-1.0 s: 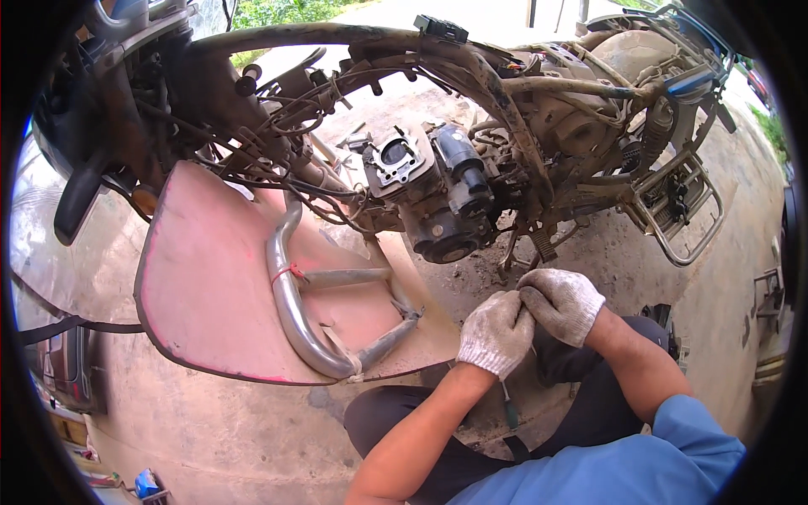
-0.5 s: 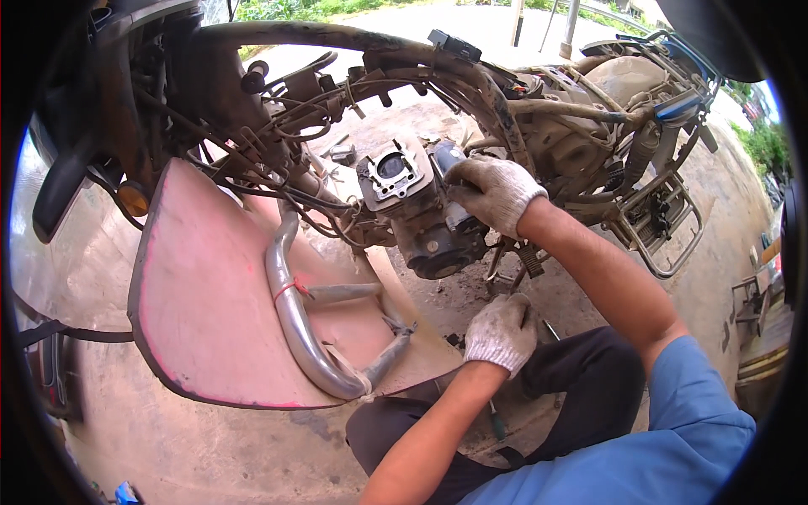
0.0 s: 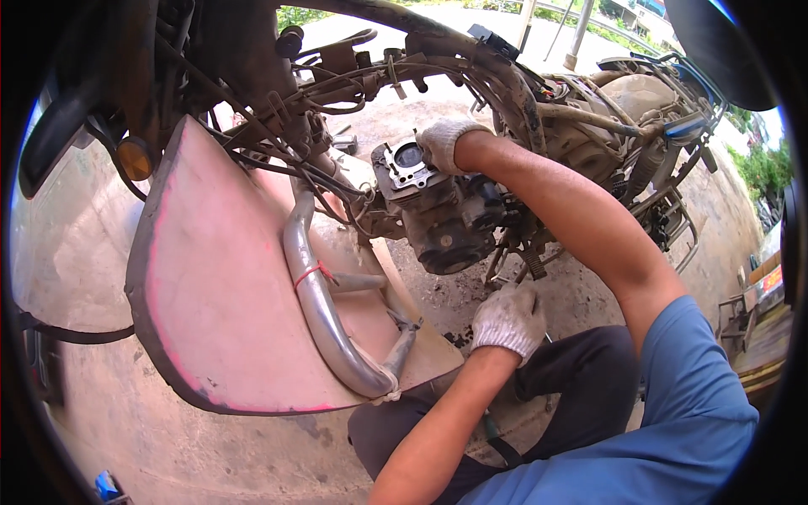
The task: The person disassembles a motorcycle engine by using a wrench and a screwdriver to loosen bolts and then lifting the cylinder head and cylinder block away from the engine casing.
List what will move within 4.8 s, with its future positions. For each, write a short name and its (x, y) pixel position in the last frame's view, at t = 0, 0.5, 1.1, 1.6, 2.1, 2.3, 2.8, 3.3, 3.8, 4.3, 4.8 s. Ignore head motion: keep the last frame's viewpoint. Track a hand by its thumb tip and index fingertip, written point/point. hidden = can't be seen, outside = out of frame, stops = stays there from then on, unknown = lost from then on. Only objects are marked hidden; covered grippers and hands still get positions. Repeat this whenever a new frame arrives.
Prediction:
left hand: (538, 298)/(528, 297) (541, 300)/(532, 297) (487, 325)/(480, 319) (510, 324)/(491, 318) (512, 329)/(494, 323) (519, 330)/(503, 324) (514, 330)/(494, 323) (509, 332)/(491, 325) (504, 332)/(485, 325) (504, 339)/(492, 336) (508, 338)/(493, 336)
right hand: (441, 154)/(433, 146) (430, 123)/(425, 117) (664, 365)/(663, 364) (623, 399)/(622, 398) (623, 393)/(621, 394) (622, 392)/(620, 394) (627, 390)/(627, 389) (628, 387)/(628, 387) (629, 386)/(627, 383) (624, 396)/(617, 401) (628, 387)/(620, 396)

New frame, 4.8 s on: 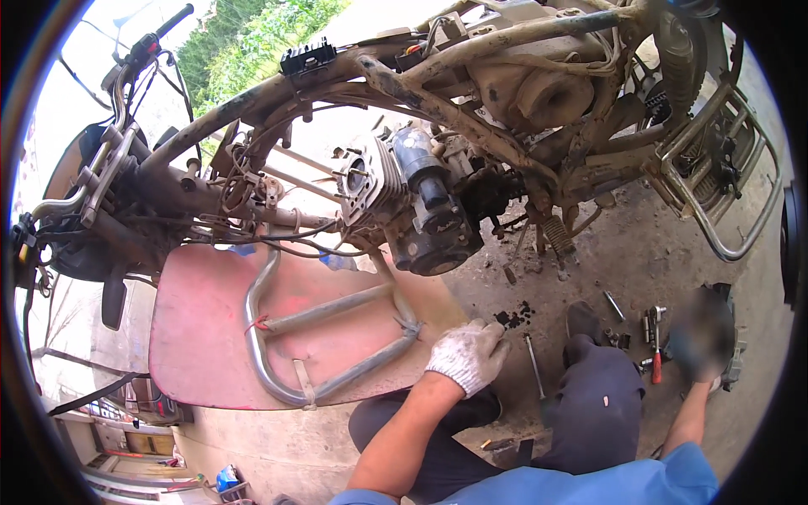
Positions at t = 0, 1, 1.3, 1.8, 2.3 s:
left hand: (506, 342)/(494, 338) (503, 342)/(492, 335) (489, 347)/(482, 336) (494, 348)/(486, 337) (498, 350)/(490, 338)
right hand: (720, 359)/(711, 369) (718, 369)/(711, 389) (714, 365)/(715, 376) (717, 369)/(748, 357) (719, 366)/(746, 362)

